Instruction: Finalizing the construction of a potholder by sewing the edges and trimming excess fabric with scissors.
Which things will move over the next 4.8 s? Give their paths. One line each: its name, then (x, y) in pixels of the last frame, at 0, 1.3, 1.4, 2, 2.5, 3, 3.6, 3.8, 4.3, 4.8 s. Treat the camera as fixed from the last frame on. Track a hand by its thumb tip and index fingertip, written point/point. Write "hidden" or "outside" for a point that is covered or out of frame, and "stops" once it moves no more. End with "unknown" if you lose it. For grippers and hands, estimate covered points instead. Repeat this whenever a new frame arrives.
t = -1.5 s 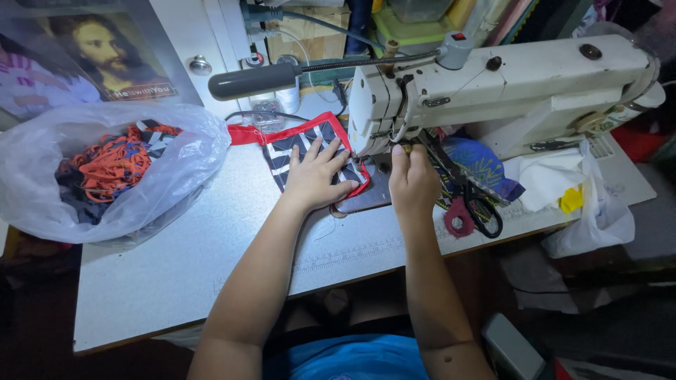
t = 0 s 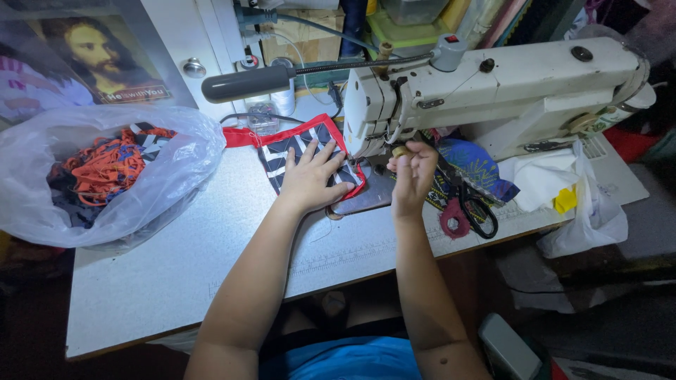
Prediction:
left hand: (353, 186)/(344, 155) (352, 187)/(344, 156) (352, 188)/(344, 157) (352, 196)/(357, 175) (354, 207)/(358, 190) (355, 203)/(356, 196) (348, 208)/(348, 187) (338, 192)/(338, 189) (353, 201)/(351, 187) (348, 183)/(346, 184)
right hand: (405, 154)/(409, 146) (411, 158)/(408, 149) (409, 158)/(407, 153) (369, 184)/(362, 177) (372, 189)/(364, 180) (379, 194)/(365, 191) (372, 193)/(359, 183) (370, 192)/(359, 188) (376, 192)/(367, 179) (356, 185)/(354, 177)

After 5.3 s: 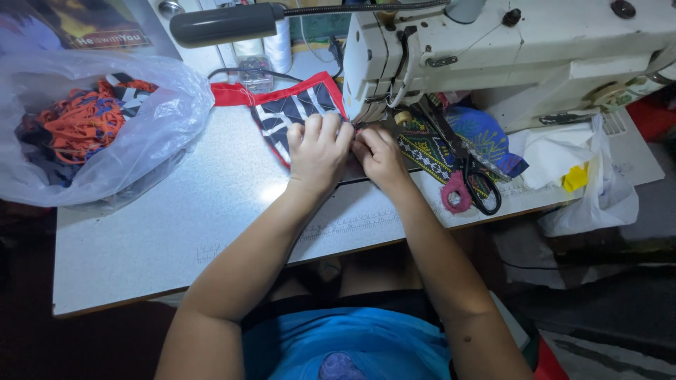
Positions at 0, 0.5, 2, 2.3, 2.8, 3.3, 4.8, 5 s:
black-and-white potholder with red trim: (300, 120) (314, 112) (308, 129) (306, 129) (304, 128) stops
left hand: (344, 135)/(343, 134) (321, 111)/(327, 111) (331, 194)/(328, 125) (331, 131)/(337, 127) (333, 166)/(350, 164) (348, 178)/(347, 151) (302, 169)/(314, 152) (300, 168)/(315, 152)
right hand: (353, 142)/(355, 143) (357, 138)/(356, 141) (357, 166)/(353, 150) (373, 150)/(365, 138) (366, 159)/(359, 148) (365, 159)/(362, 153) (360, 165)/(348, 152) (334, 174)/(329, 163)

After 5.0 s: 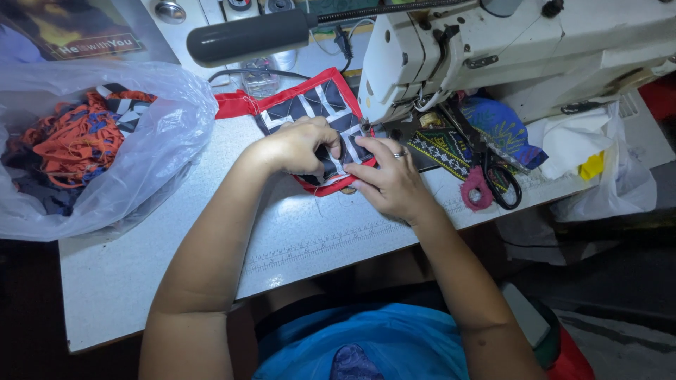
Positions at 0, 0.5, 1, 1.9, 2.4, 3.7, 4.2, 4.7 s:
large pink-and-black-handled scissors: (482, 166) (482, 165) (471, 157) (392, 170) (392, 170) (394, 167) (445, 163) (449, 165)
small red thread snips: hidden hidden hidden hidden (482, 123) (373, 185) (436, 166) (354, 181)
blue fabric piece with yellow print: (497, 130) (497, 130) (498, 135) (440, 149) (443, 155) (443, 155) (485, 135) (485, 137)
black-and-yellow patterned fabric strip: (444, 148) (444, 148) (439, 151) (408, 159) (408, 159) (408, 159) (417, 138) (419, 144)
left hand: (318, 176)/(332, 157) (329, 196)/(360, 156) (352, 191)/(361, 179) (345, 180)/(343, 179) (341, 177)/(340, 182) (346, 184)/(343, 180) (328, 184)/(332, 180) (328, 182)/(333, 179)
right hand: (355, 180)/(349, 168) (483, 181)/(482, 162) (455, 186)/(466, 164) (480, 129)/(499, 106) (594, 208)/(591, 200) (363, 195)/(369, 167) (422, 170)/(430, 150) (352, 184)/(357, 169)

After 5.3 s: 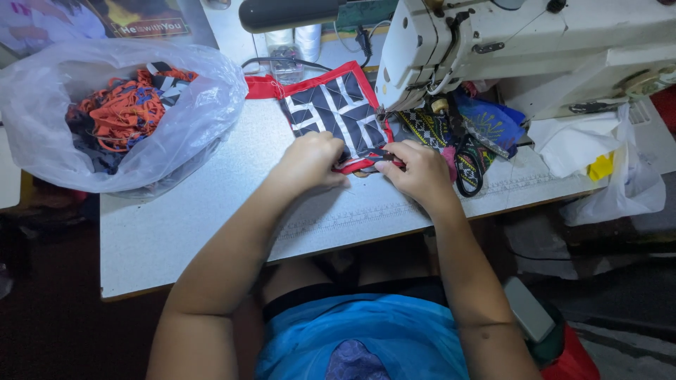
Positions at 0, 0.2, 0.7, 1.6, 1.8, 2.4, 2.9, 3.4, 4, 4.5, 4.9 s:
small red thread snips: (382, 157) (378, 156) (373, 159) (371, 160) (370, 162) (360, 164) (356, 166) (353, 165) (344, 165) (354, 161) (357, 156)
left hand: (346, 183)/(334, 161) (341, 174)/(341, 165) (333, 151)/(329, 152) (341, 169)/(343, 165) (332, 156)/(328, 155) (333, 149)/(327, 151) (323, 141)/(322, 146) (321, 137)/(321, 139) (313, 119)/(316, 119) (296, 133)/(297, 130) (319, 157)/(312, 152)
right hand: (379, 165)/(385, 151) (374, 163)/(379, 147) (366, 165)/(370, 151) (369, 165)/(372, 160) (366, 168)/(368, 159) (354, 169)/(359, 162) (352, 175)/(356, 167) (346, 173)/(352, 169) (333, 172)/(341, 164) (340, 163)/(351, 154) (344, 158)/(355, 152)

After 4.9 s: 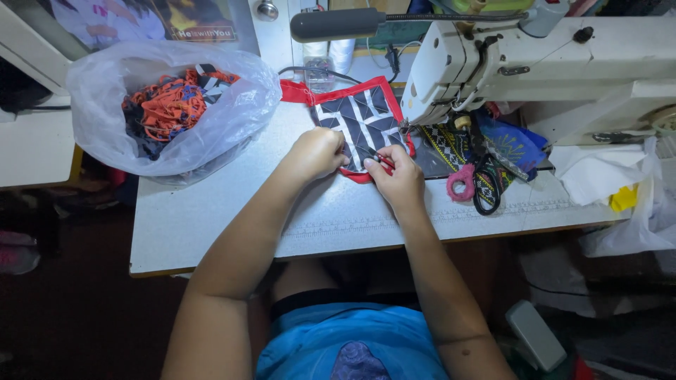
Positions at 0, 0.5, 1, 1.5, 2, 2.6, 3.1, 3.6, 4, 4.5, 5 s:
small red thread snips: (381, 159) (372, 164) (377, 158) (379, 160) (368, 168) (342, 163) (364, 148) stops
left hand: (343, 160)/(337, 155) (217, 81)/(216, 89) (224, 98)/(226, 96) (341, 168)/(336, 157) (327, 159)/(324, 157) (319, 163)/(318, 161) (312, 134)/(308, 118) (279, 121)/(281, 118) (312, 185)/(315, 160) (334, 202)/(322, 164) (329, 165)/(313, 134)
right hand: (367, 162)/(378, 157) (362, 166)/(375, 158) (367, 163)/(380, 153) (368, 161)/(380, 153) (356, 171)/(369, 157) (345, 167)/(350, 170) (351, 151)/(358, 143) stops

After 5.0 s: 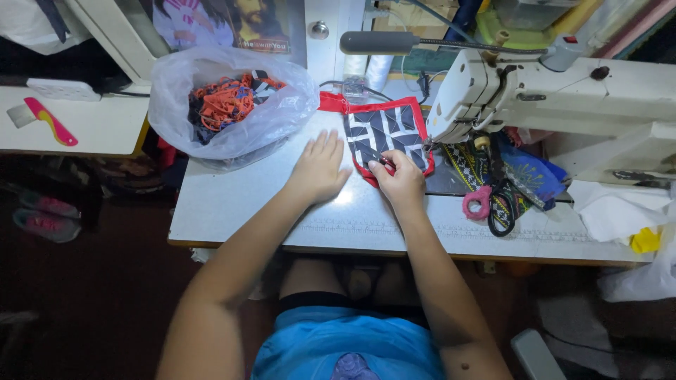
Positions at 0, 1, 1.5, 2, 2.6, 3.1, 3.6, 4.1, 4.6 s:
small red thread snips: (382, 161) (381, 164) (380, 165) (381, 165) (380, 164) (381, 166) (380, 167) (357, 148) (355, 147)
left hand: (352, 170)/(341, 142) (345, 175)/(350, 153) (315, 144)/(314, 154) (328, 144)/(325, 146) (338, 163)/(331, 133) (323, 216)/(326, 197) (325, 198)/(318, 180) (310, 176)/(310, 184) (300, 170)/(295, 157)
right hand: (372, 165)/(383, 158) (372, 166)/(381, 159) (371, 168)/(380, 160) (369, 169)/(380, 159) (369, 168)/(379, 159) (368, 169)/(379, 160) (369, 166)/(378, 156) (362, 154)/(362, 144) (357, 152)/(356, 143)

